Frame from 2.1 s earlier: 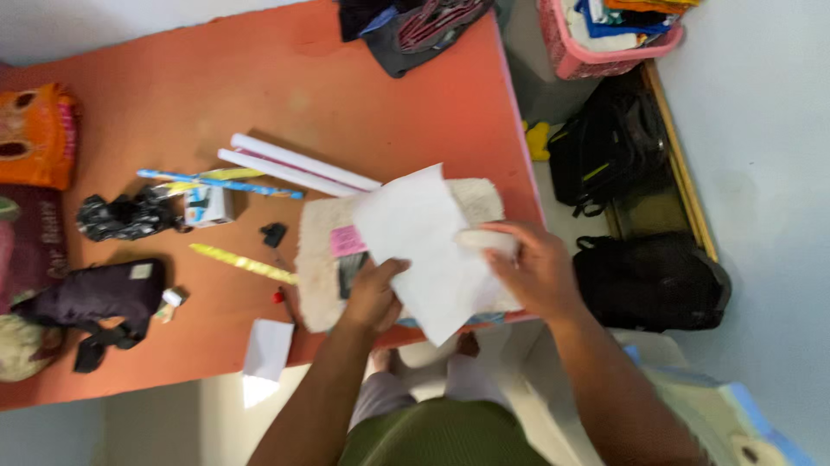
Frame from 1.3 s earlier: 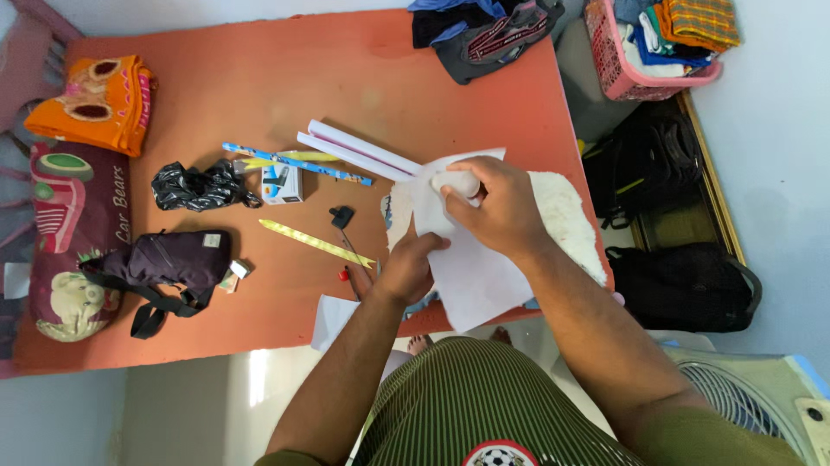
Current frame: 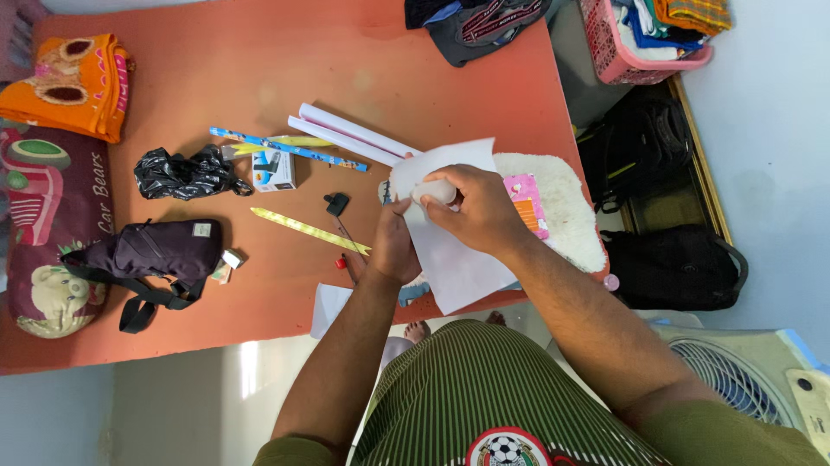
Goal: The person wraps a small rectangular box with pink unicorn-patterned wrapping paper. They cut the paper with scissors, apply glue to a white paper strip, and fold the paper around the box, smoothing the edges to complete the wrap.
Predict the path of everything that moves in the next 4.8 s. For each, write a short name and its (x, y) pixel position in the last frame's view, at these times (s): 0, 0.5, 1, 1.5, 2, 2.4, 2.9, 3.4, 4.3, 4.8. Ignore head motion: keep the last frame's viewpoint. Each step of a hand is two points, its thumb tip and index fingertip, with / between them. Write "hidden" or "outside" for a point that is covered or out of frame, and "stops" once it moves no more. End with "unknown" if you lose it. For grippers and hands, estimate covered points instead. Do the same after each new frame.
pink unicorn wrapping paper sheet with white back: (454, 230) (449, 198) (461, 172) (454, 170) (439, 159) (424, 143) (423, 138) (420, 133) (430, 151) (428, 151)
small translucent glue bottle: (434, 193) (444, 225) (460, 231) (458, 227) (472, 233) (469, 221) (457, 219) (451, 214) (481, 194) (505, 183)
left hand: (405, 203)/(431, 179) (400, 183)/(432, 167) (403, 161)/(436, 146) (398, 158)/(430, 143) (379, 146)/(414, 128) (365, 139)/(399, 119) (374, 144)/(401, 126) (398, 183)/(423, 168) stops
right hand: (425, 204)/(427, 182) (435, 235)/(436, 217) (451, 241)/(450, 222) (448, 237)/(447, 217) (467, 242)/(464, 220) (482, 212)/(466, 197) (469, 212)/(448, 204) (442, 219)/(450, 205) (469, 201)/(476, 184) (492, 185)/(498, 170)

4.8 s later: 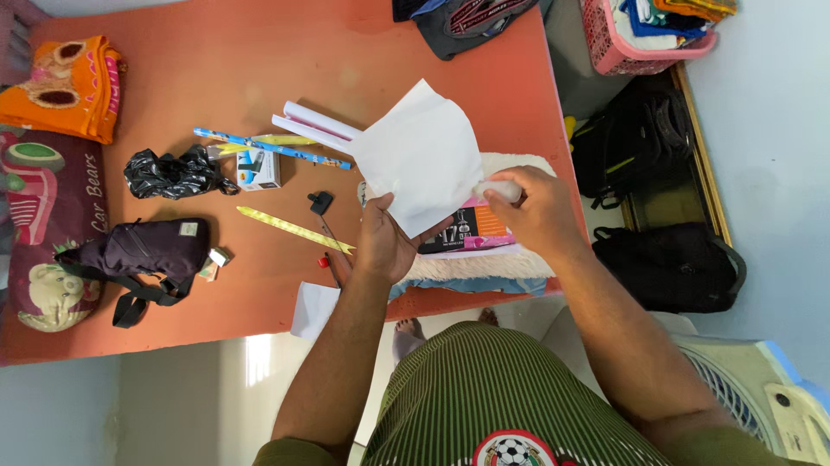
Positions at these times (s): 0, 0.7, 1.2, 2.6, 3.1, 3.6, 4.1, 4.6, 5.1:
pink unicorn wrapping paper sheet with white back: (419, 158) (421, 176) (401, 179) (425, 156) (427, 182) (430, 185) (427, 172) (423, 175) (431, 184)
small translucent glue bottle: (498, 192) (480, 198) (453, 215) (462, 204) (458, 204) (446, 218) (448, 238) (445, 238) (441, 226)
left hand: (387, 194)/(419, 174) (354, 172)/(406, 161) (403, 195)/(425, 186) (419, 210)/(435, 212) (394, 195)/(421, 187) (408, 198)/(423, 196) (392, 193)/(411, 187) (401, 205)/(417, 193) (409, 211)/(428, 211)
right hand: (485, 194)/(491, 178) (493, 195)/(485, 191) (452, 226)/(452, 211) (453, 205)/(453, 197) (447, 213)/(450, 195) (437, 228)/(434, 208) (437, 249)/(433, 230) (437, 250)/(435, 230) (431, 235)/(430, 216)

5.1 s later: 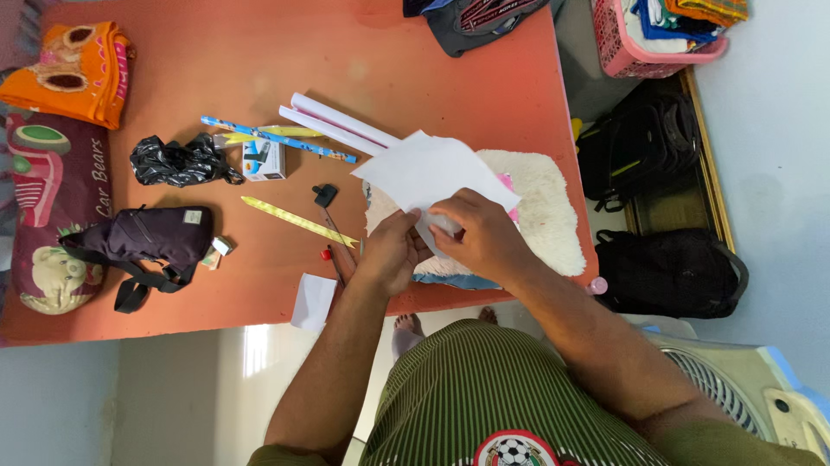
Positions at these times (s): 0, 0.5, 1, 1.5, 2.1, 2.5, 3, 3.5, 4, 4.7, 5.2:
pink unicorn wrapping paper sheet with white back: (434, 181) (450, 182) (443, 163) (427, 178) (434, 177) (427, 189) (410, 184) (410, 187) (412, 191) (417, 206) (435, 215)
small translucent glue bottle: (444, 224) (448, 238) (450, 233) (461, 221) (457, 223) (450, 233) (476, 222) (489, 218) (500, 191) (480, 222) (456, 198)
left hand: (412, 208)/(431, 208) (418, 219)/(428, 211) (405, 209)/(423, 206) (400, 213)/(414, 198) (399, 215)/(424, 198) (401, 220)/(425, 205) (381, 209)/(426, 200) (373, 208)/(420, 202) (375, 214)/(416, 200) (381, 221)/(400, 206) (410, 226)/(425, 213)
right hand: (433, 233)/(433, 213) (440, 249)/(438, 230) (438, 242)/(440, 223) (449, 227)/(453, 208) (448, 230)/(452, 213) (440, 243)/(437, 223) (464, 229)/(466, 213) (476, 223)/(480, 207) (513, 189)/(505, 182) (478, 233)/(475, 213) (447, 208)/(446, 188)

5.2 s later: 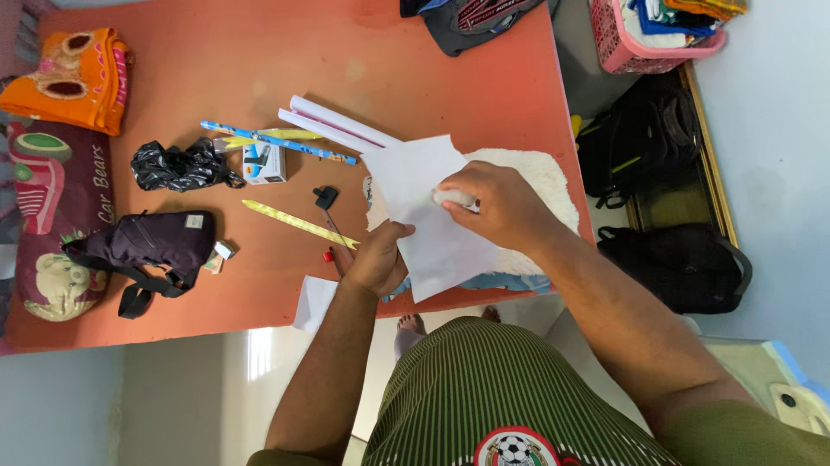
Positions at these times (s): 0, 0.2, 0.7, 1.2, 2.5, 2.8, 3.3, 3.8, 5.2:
pink unicorn wrapping paper sheet with white back: (433, 215) (434, 215) (423, 201) (424, 200) (391, 188) (360, 190) (254, 264) (246, 283) (523, 244)
small translucent glue bottle: (454, 198) (449, 199) (468, 224) (483, 219) (454, 229) (454, 219) (351, 281) hidden hidden
left hand: (409, 227)/(423, 213) (409, 227)/(426, 212) (396, 218)/(419, 199) (405, 219)/(427, 205) (366, 211)/(392, 191) (336, 218)/(363, 195) (240, 289)/(252, 265) (229, 307)/(243, 286) (423, 237)/(426, 207)
right hand: (445, 208)/(443, 188) (439, 207)/(434, 188) (458, 232)/(455, 215) (471, 228)/(469, 210) (446, 239)/(443, 225) (451, 229)/(448, 212) (357, 279)/(352, 277) (344, 273)/(349, 264) (593, 234)/(596, 224)

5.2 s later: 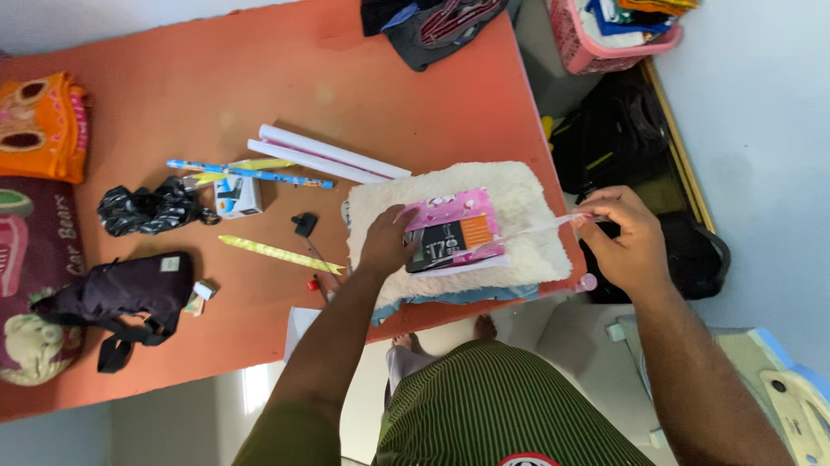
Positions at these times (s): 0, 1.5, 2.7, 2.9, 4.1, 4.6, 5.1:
pink unicorn wrapping paper sheet with white back: (508, 237) (457, 235) (468, 242) (472, 245) (459, 229) stops
left hand: (410, 241)/(411, 211) (411, 191)/(406, 193) (437, 197)/(445, 180) (467, 184)/(465, 181) (404, 219)/(398, 222) (405, 214)/(400, 220) (420, 239)/(395, 230)
right hand: (575, 220)/(577, 210) (506, 229)/(502, 233) (516, 232)/(518, 236) (514, 232)/(520, 237) (500, 221)/(499, 223) stops

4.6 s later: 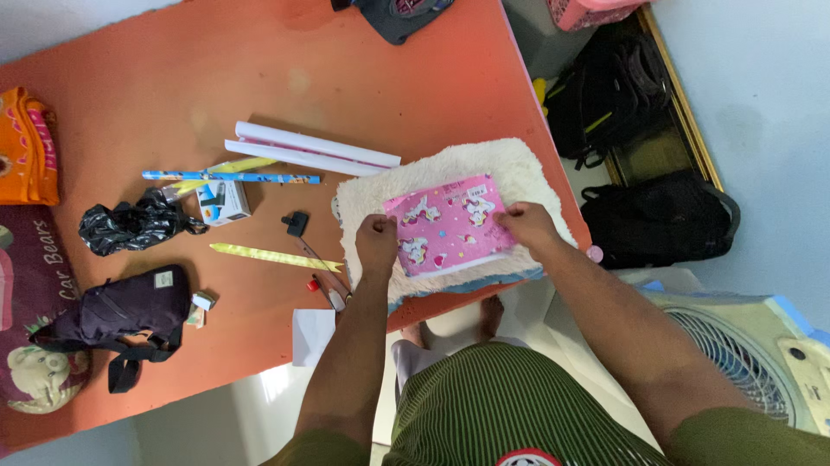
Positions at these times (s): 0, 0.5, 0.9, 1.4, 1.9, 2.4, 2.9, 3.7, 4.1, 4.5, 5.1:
left hand: (394, 218)/(389, 224) (411, 246)/(385, 237) (408, 252)/(386, 231) (414, 261)/(383, 223) (412, 257)/(381, 223) (413, 257)/(382, 227) (411, 256)/(380, 227) (412, 258)/(381, 232) (423, 266)/(386, 228) (421, 268)/(388, 226) (417, 263)/(376, 213)
right hand: (493, 216)/(498, 219) (492, 215)/(499, 218) (488, 213)/(499, 216) (485, 233)/(496, 191) (495, 231)/(495, 191) (498, 231)/(500, 198) (497, 231)/(497, 199) (505, 235)/(504, 209) (492, 245)/(500, 206) (494, 247)/(497, 205) (492, 245)/(487, 190)

